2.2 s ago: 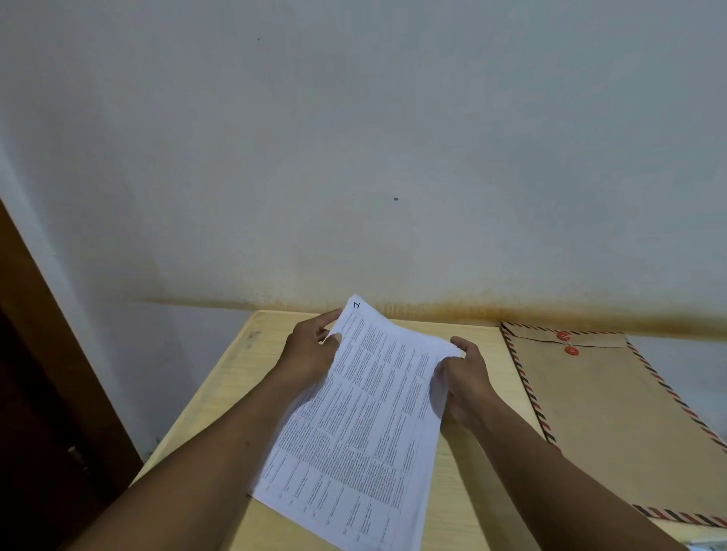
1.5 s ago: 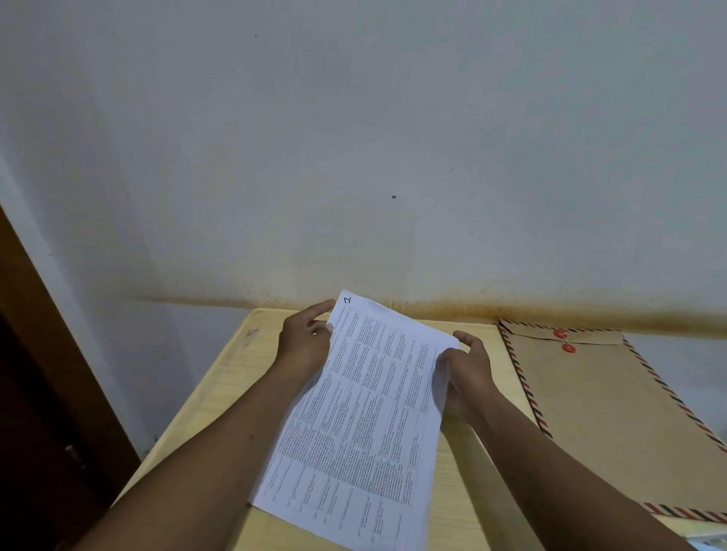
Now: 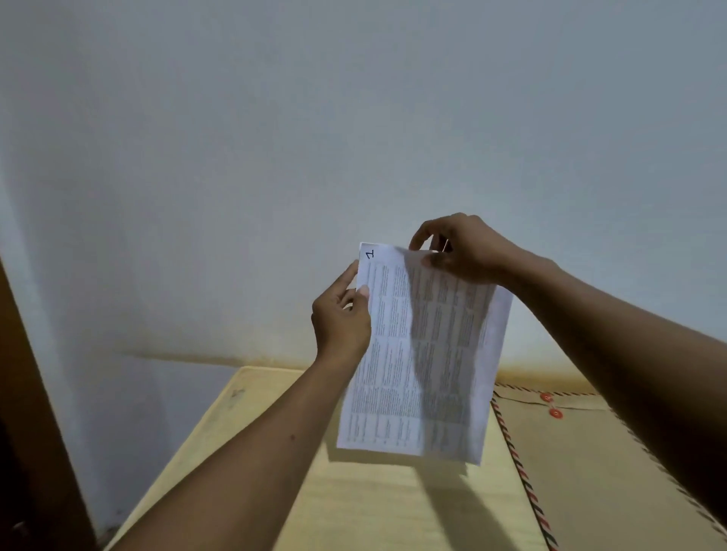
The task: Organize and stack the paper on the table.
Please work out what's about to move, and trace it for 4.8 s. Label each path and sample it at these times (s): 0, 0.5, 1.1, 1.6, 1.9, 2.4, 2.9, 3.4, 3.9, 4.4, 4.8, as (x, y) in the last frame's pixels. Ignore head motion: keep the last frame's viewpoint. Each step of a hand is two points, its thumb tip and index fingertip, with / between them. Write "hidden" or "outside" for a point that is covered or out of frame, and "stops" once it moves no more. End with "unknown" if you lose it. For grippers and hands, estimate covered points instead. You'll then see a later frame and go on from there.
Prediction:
stack of printed white papers: (423, 352) (413, 386) (418, 390) (416, 393) (414, 394) (418, 398) (420, 399) (421, 401) (423, 411) (379, 390) (379, 390)
left hand: (359, 287)/(353, 260) (351, 321)/(344, 294) (358, 317)/(348, 293) (353, 312)/(344, 294) (350, 317)/(338, 295) (349, 316)/(340, 295) (349, 320)/(340, 296) (351, 323)/(341, 300) (353, 318)/(347, 297) (307, 306)/(303, 289) (320, 303)/(315, 285)
right hand: (428, 258)/(412, 251) (415, 289)/(399, 283) (411, 279)/(390, 280) (406, 277)/(383, 280) (400, 284)/(380, 284) (400, 282)/(381, 281) (397, 286)/(381, 284) (403, 285)/(383, 284) (406, 286)/(388, 283) (455, 300)/(437, 282) (458, 318)/(449, 292)

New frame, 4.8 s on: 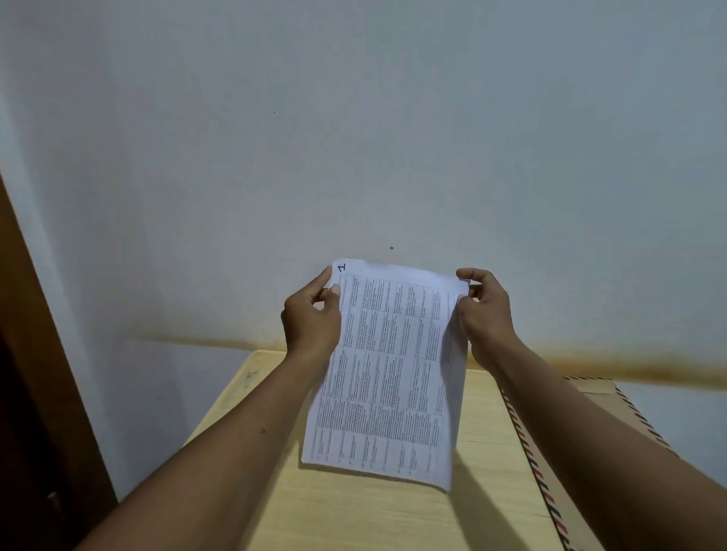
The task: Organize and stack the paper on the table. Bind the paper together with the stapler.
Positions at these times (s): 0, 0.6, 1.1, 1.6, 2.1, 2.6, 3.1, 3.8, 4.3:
stack of printed white papers: (389, 370) (390, 387) (407, 431) (423, 480) (428, 478) (449, 514) (469, 545) (485, 532) (442, 525)
light blue stapler: hidden hidden hidden hidden hidden outside outside outside (620, 546)
left hand: (330, 287)/(325, 269) (347, 293)/(345, 273) (409, 308)/(417, 291) (429, 354)/(436, 338) (437, 361)/(446, 344) (479, 408)/(491, 397) (520, 445)/(537, 438) (534, 425)/(548, 410) (492, 428)/(509, 417)
right hand: (466, 301)/(457, 276) (478, 323)/(468, 293) (447, 300)/(439, 298) (474, 363)/(464, 345) (481, 371)/(472, 361) (522, 425)/(513, 414) outside/(622, 530) (615, 510)/(616, 502) (558, 473)/(572, 465)

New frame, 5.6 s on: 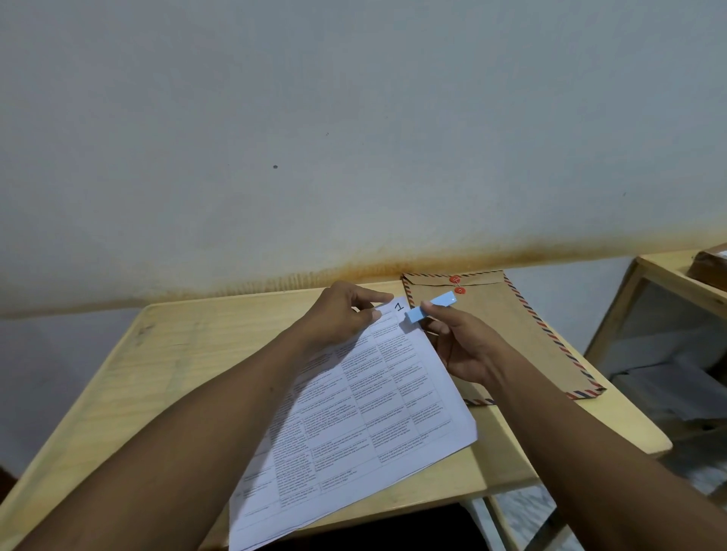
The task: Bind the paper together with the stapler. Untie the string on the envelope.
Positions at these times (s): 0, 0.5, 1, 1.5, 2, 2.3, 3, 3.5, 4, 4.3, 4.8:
stack of printed white papers: (358, 409) (359, 411) (316, 397) (305, 397) stops
light blue stapler: (431, 308) (412, 310) (393, 277) (329, 292) (306, 306) (310, 307) stops
brown string-tie envelope with striped border: (494, 329) (494, 329) (494, 329) (494, 329) (494, 329) (494, 329) (477, 370) (485, 411) (485, 418) stops
left hand: (378, 310)/(390, 294) (376, 309)/(389, 294) (312, 305)/(319, 291) (252, 330)/(253, 317) (247, 337)/(246, 333) (246, 329)/(246, 330) (403, 317)/(401, 300) (415, 342)/(410, 323) stops
right hand: (416, 307)/(414, 318) (398, 310)/(400, 313) (383, 279)/(393, 282) (340, 301)/(339, 287) (317, 312)/(309, 299) (325, 302)/(325, 287) (435, 341)/(433, 338) (450, 320)/(447, 317) (453, 324)/(453, 332) (448, 313)/(441, 310) (440, 316)/(438, 319)

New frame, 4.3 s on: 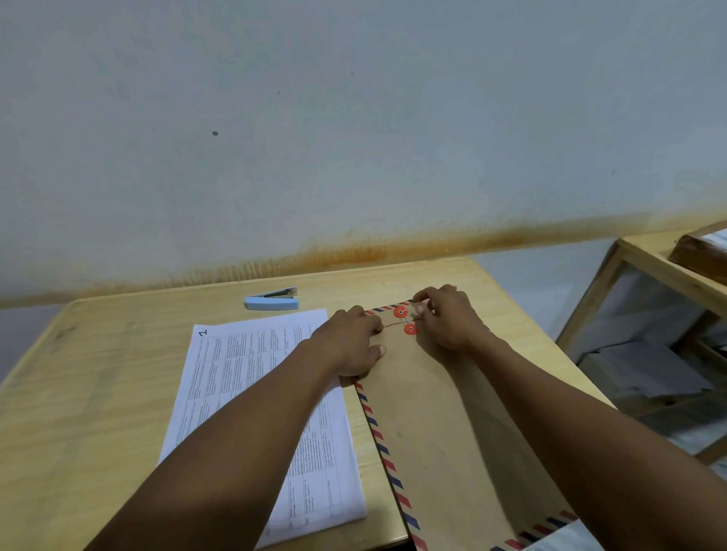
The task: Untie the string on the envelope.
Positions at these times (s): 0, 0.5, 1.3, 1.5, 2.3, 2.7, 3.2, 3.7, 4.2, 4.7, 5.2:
right hand: (423, 306)/(415, 302) (413, 310)/(411, 312) (412, 314)/(414, 322) (411, 329)/(417, 333) (433, 296)/(434, 309) (398, 271)/(393, 278) (417, 318)/(426, 312) (392, 284)/(395, 290) (409, 291)/(408, 305) (416, 291)/(410, 295) (398, 318)/(392, 323)

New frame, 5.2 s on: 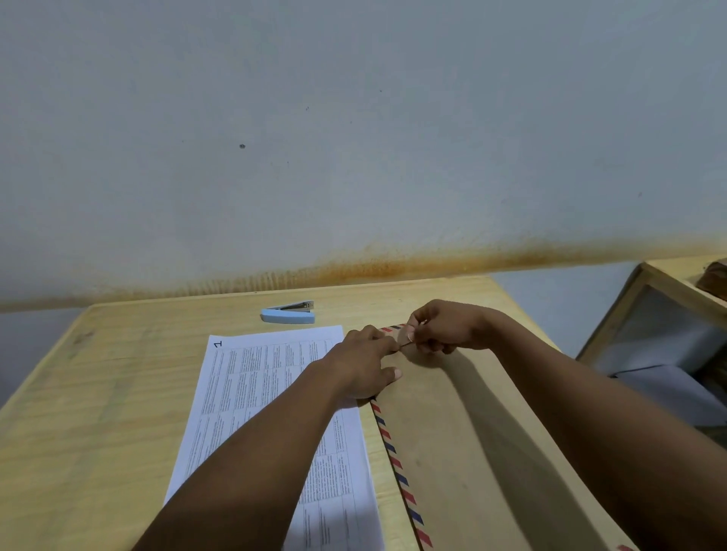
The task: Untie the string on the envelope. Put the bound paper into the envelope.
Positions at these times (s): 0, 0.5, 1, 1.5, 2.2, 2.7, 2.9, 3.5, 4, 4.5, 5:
brown string-tie envelope with striped border: (482, 436) (481, 434) (479, 427) (483, 413) (427, 360) (278, 335) (199, 358) (67, 381) (11, 383) (4, 382) outside
left hand: (399, 369)/(399, 341) (401, 368)/(400, 340) (393, 358)/(400, 336) (384, 295)/(400, 289) (381, 229)/(355, 203) (274, 171)/(244, 145) (228, 203)/(186, 154) (210, 321)/(186, 294) (100, 361)/(130, 350) (86, 349)/(78, 355) (96, 368)/(64, 356)
right hand: (418, 338)/(412, 342) (435, 299)/(428, 304) (455, 315)/(447, 292) (447, 290)/(443, 265) (461, 187)/(464, 205) (381, 174)/(384, 203) (323, 230)/(324, 250) (230, 298)/(221, 300) (190, 325)/(179, 331) (171, 348)/(172, 358) (255, 353)/(271, 340)

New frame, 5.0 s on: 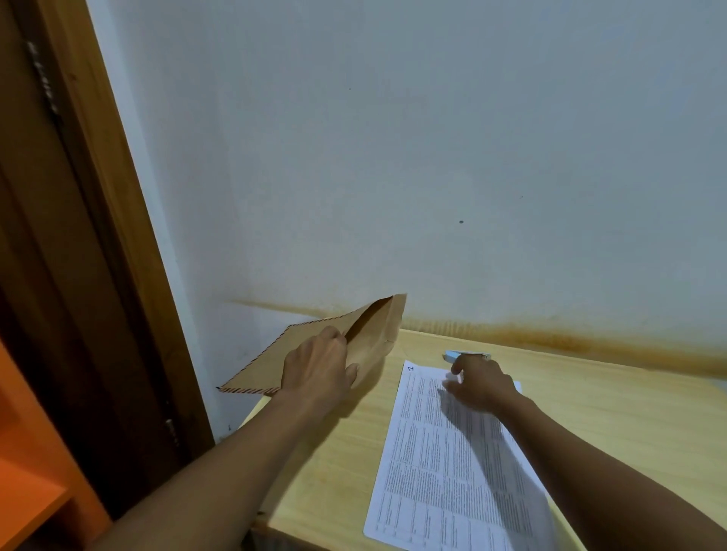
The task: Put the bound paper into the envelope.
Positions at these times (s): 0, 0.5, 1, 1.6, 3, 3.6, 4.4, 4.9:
stack of printed white papers: (457, 454) (437, 468) (454, 459) (524, 333) (459, 330) (413, 349) (388, 359) (397, 363)
brown string-tie envelope with striped border: (309, 352) (313, 358) (311, 355) (317, 352) (313, 356) (324, 354) (329, 354) (333, 359)
left hand: (358, 356)/(341, 343) (368, 376)/(358, 358) (374, 372)/(360, 347) (381, 362)/(364, 345) (392, 381)/(370, 343) (397, 379)/(379, 338) (408, 386)/(391, 354) (411, 396)/(386, 367)
right hand: (443, 382)/(454, 377) (466, 421)/(496, 413) (523, 401)/(503, 372) (614, 295)/(563, 284) (535, 316)/(507, 310) (452, 334)/(449, 320) (393, 356)/(403, 349) (437, 360)/(433, 376)

